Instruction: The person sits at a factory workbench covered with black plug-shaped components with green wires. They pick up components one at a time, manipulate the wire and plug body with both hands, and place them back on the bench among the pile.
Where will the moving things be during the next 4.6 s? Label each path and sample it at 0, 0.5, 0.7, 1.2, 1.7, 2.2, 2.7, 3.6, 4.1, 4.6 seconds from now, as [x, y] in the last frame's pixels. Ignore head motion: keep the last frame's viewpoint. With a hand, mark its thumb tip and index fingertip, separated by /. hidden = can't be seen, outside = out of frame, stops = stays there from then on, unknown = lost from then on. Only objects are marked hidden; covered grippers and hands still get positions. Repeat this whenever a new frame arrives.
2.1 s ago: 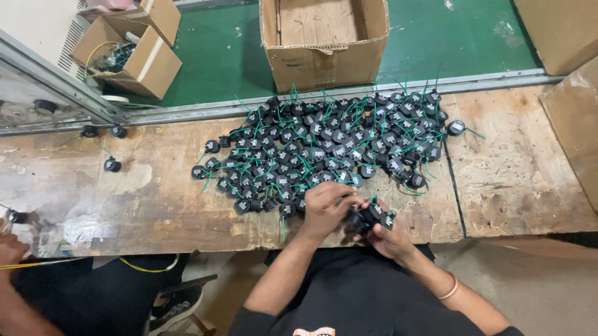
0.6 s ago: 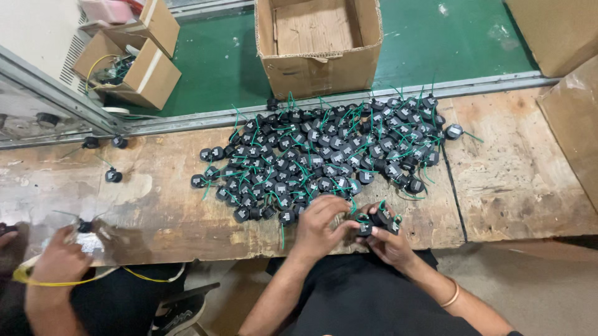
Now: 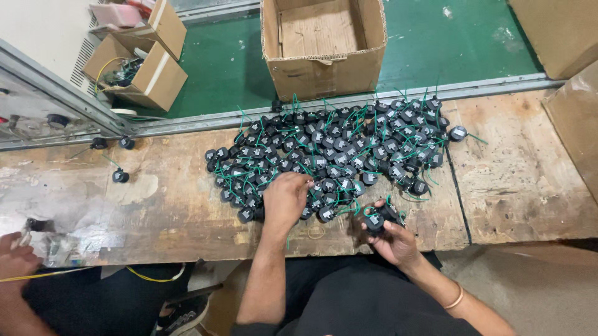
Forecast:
bunch of black components with green wires: [382, 218] [384, 212] [381, 221] [375, 229] [378, 217] [375, 224] [372, 217] [379, 218] hidden hidden
left hand: [307, 183]/[307, 178] [329, 197]/[334, 198] [362, 206]/[373, 202] [358, 227]/[343, 221] [358, 217]/[349, 208] [291, 190]/[297, 180] [327, 196]/[326, 192] [365, 224]/[355, 217] [285, 207]/[284, 191] [273, 188]/[271, 186]
right hand: [386, 221]/[376, 199] [387, 221]/[384, 196] [376, 227]/[375, 198] [358, 235]/[370, 216] [363, 229]/[376, 206] [374, 235]/[370, 208] [379, 228]/[369, 191] [371, 231]/[373, 192] unknown

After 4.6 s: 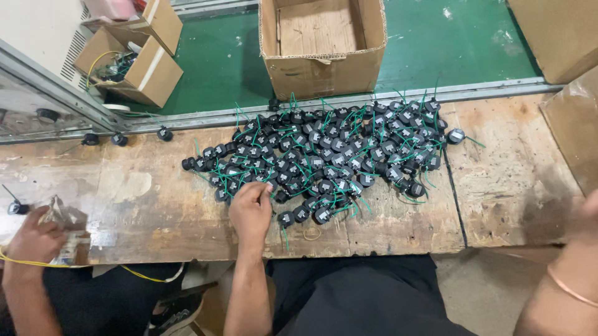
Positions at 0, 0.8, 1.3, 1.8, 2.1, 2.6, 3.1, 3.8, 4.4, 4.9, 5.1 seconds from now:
bunch of black components with green wires: hidden [358, 230] [350, 239] [366, 234] [359, 234] [364, 229] [360, 232] [358, 237] [375, 222] [363, 229] [359, 232]
left hand: [268, 187]/[267, 186] [350, 221]/[349, 218] [350, 235]/[339, 225] [360, 233]/[358, 228] [293, 188]/[289, 174] [299, 180]/[303, 179] [348, 224]/[355, 220] [305, 194]/[301, 178] [308, 196]/[307, 191] [361, 218]/[363, 213] [354, 233]/[354, 226]
right hand: [563, 159]/[582, 143] [349, 246]/[340, 215] [349, 241]/[349, 225] [353, 238]/[356, 220] [345, 237]/[347, 222] [347, 237]/[348, 215] [349, 238]/[347, 221] [348, 241]/[343, 230] [359, 222]/[359, 209] [348, 235]/[352, 218] [347, 242]/[349, 224]

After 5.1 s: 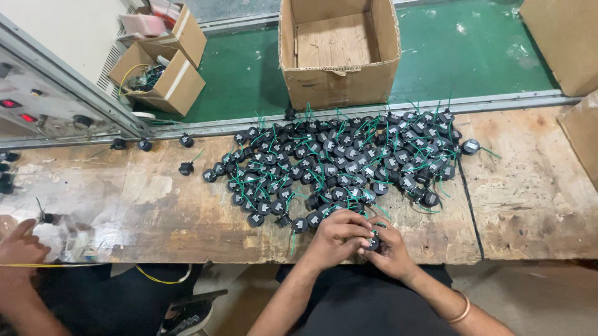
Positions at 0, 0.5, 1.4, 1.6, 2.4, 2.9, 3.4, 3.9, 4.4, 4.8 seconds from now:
bunch of black components with green wires: [372, 242] [380, 240] [385, 246] [387, 247] [394, 234] [395, 229] [394, 234] [429, 235] hidden hidden
left hand: [367, 242]/[366, 234] [334, 211]/[331, 201] [373, 225]/[379, 222] [372, 238]/[375, 230] [333, 209]/[332, 197] [342, 211]/[339, 207] [370, 236]/[367, 228] [337, 222]/[335, 212] [336, 235]/[338, 222] [337, 234]/[336, 222]
right hand: [359, 251]/[361, 233] [361, 250]/[366, 238] [364, 249]/[366, 222] [366, 249]/[369, 227] [393, 242]/[382, 220] [392, 240]/[389, 217] [379, 244]/[383, 223] [414, 241]/[424, 223] outside [377, 256]/[375, 252]

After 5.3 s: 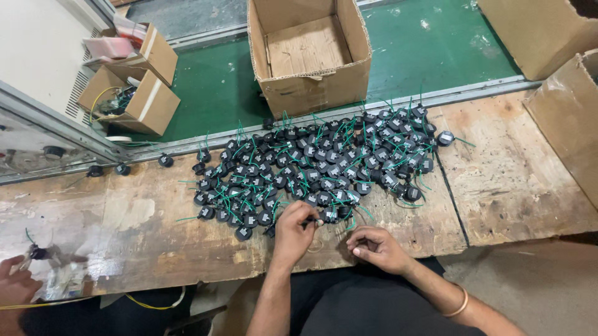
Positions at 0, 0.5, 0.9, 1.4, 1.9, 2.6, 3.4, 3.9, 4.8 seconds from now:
bunch of black components with green wires: hidden hidden [360, 249] [362, 244] [366, 251] [366, 244] [375, 237] [381, 243] [377, 255]
left hand: [314, 222]/[314, 216] [347, 228]/[347, 227] [360, 242]/[359, 236] [350, 239]/[337, 233] [329, 232]/[333, 218] [354, 239]/[356, 234] [325, 225]/[334, 216] [356, 235]/[354, 227] [373, 250]/[365, 246]
right hand: [352, 249]/[347, 244] [354, 251]/[352, 217] [353, 257]/[352, 239] [355, 255]/[354, 239] [362, 255]/[351, 245] [353, 257]/[351, 234] [359, 246]/[362, 231] [388, 249]/[378, 230] [382, 267]/[375, 242]

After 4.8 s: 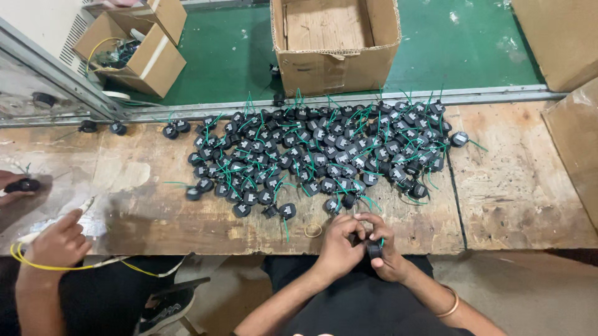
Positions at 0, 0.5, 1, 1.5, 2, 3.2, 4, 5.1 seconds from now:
bunch of black components with green wires: [372, 247] [383, 232] [374, 236] [361, 244] [366, 238] [369, 246] [368, 245] [369, 229]
black round component with green wire: [193, 193] [193, 193] [244, 227] hidden hidden hidden hidden hidden
black round component with green wire: [242, 209] [242, 209] [242, 209] [242, 209] [242, 209] [249, 214] [356, 241] hidden
left hand: [368, 242]/[361, 237] [321, 229]/[326, 226] [249, 226]/[237, 215] [349, 234]/[351, 228] [360, 247]/[354, 240] [260, 211]/[247, 203] [356, 226]/[356, 221] [284, 219]/[271, 205]
right hand: [376, 260]/[372, 234] [375, 237]/[376, 219] [361, 241]/[360, 234] [352, 255]/[351, 223] [353, 249]/[357, 234] [359, 259]/[355, 240] [356, 253]/[357, 225] [368, 241]/[358, 219]

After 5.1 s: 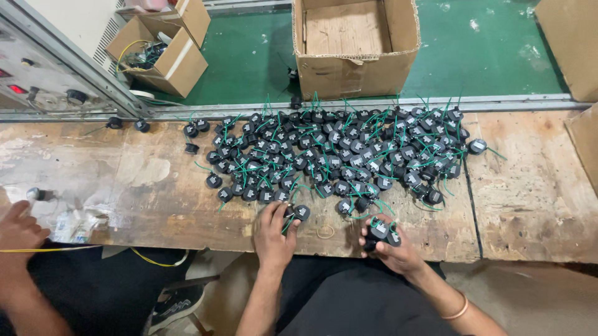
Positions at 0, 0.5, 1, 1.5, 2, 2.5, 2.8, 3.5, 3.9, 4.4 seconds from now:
black round component with green wire: [301, 213] [307, 221] [345, 226] [370, 229] hidden hidden hidden hidden hidden hidden
black round component with green wire: [288, 213] [293, 205] [293, 205] [293, 205] [293, 205] [295, 208] [301, 214] [344, 218] [369, 220] hidden
left hand: [296, 220]/[284, 205] [295, 221]/[296, 215] [337, 227]/[331, 214] [360, 232]/[358, 228] [307, 209]/[290, 201] [300, 218]/[291, 208] [314, 218]/[297, 206] [292, 227]/[291, 216] [356, 237]/[357, 231] [359, 237]/[362, 231]
right hand: [380, 246]/[370, 224] [379, 247]/[368, 225] [385, 243]/[375, 217] [370, 238]/[377, 218] [388, 238]/[383, 215] [390, 235]/[380, 211] [392, 236]/[379, 211] [394, 232]/[380, 207] [381, 238]/[379, 210] [377, 240]/[382, 212]

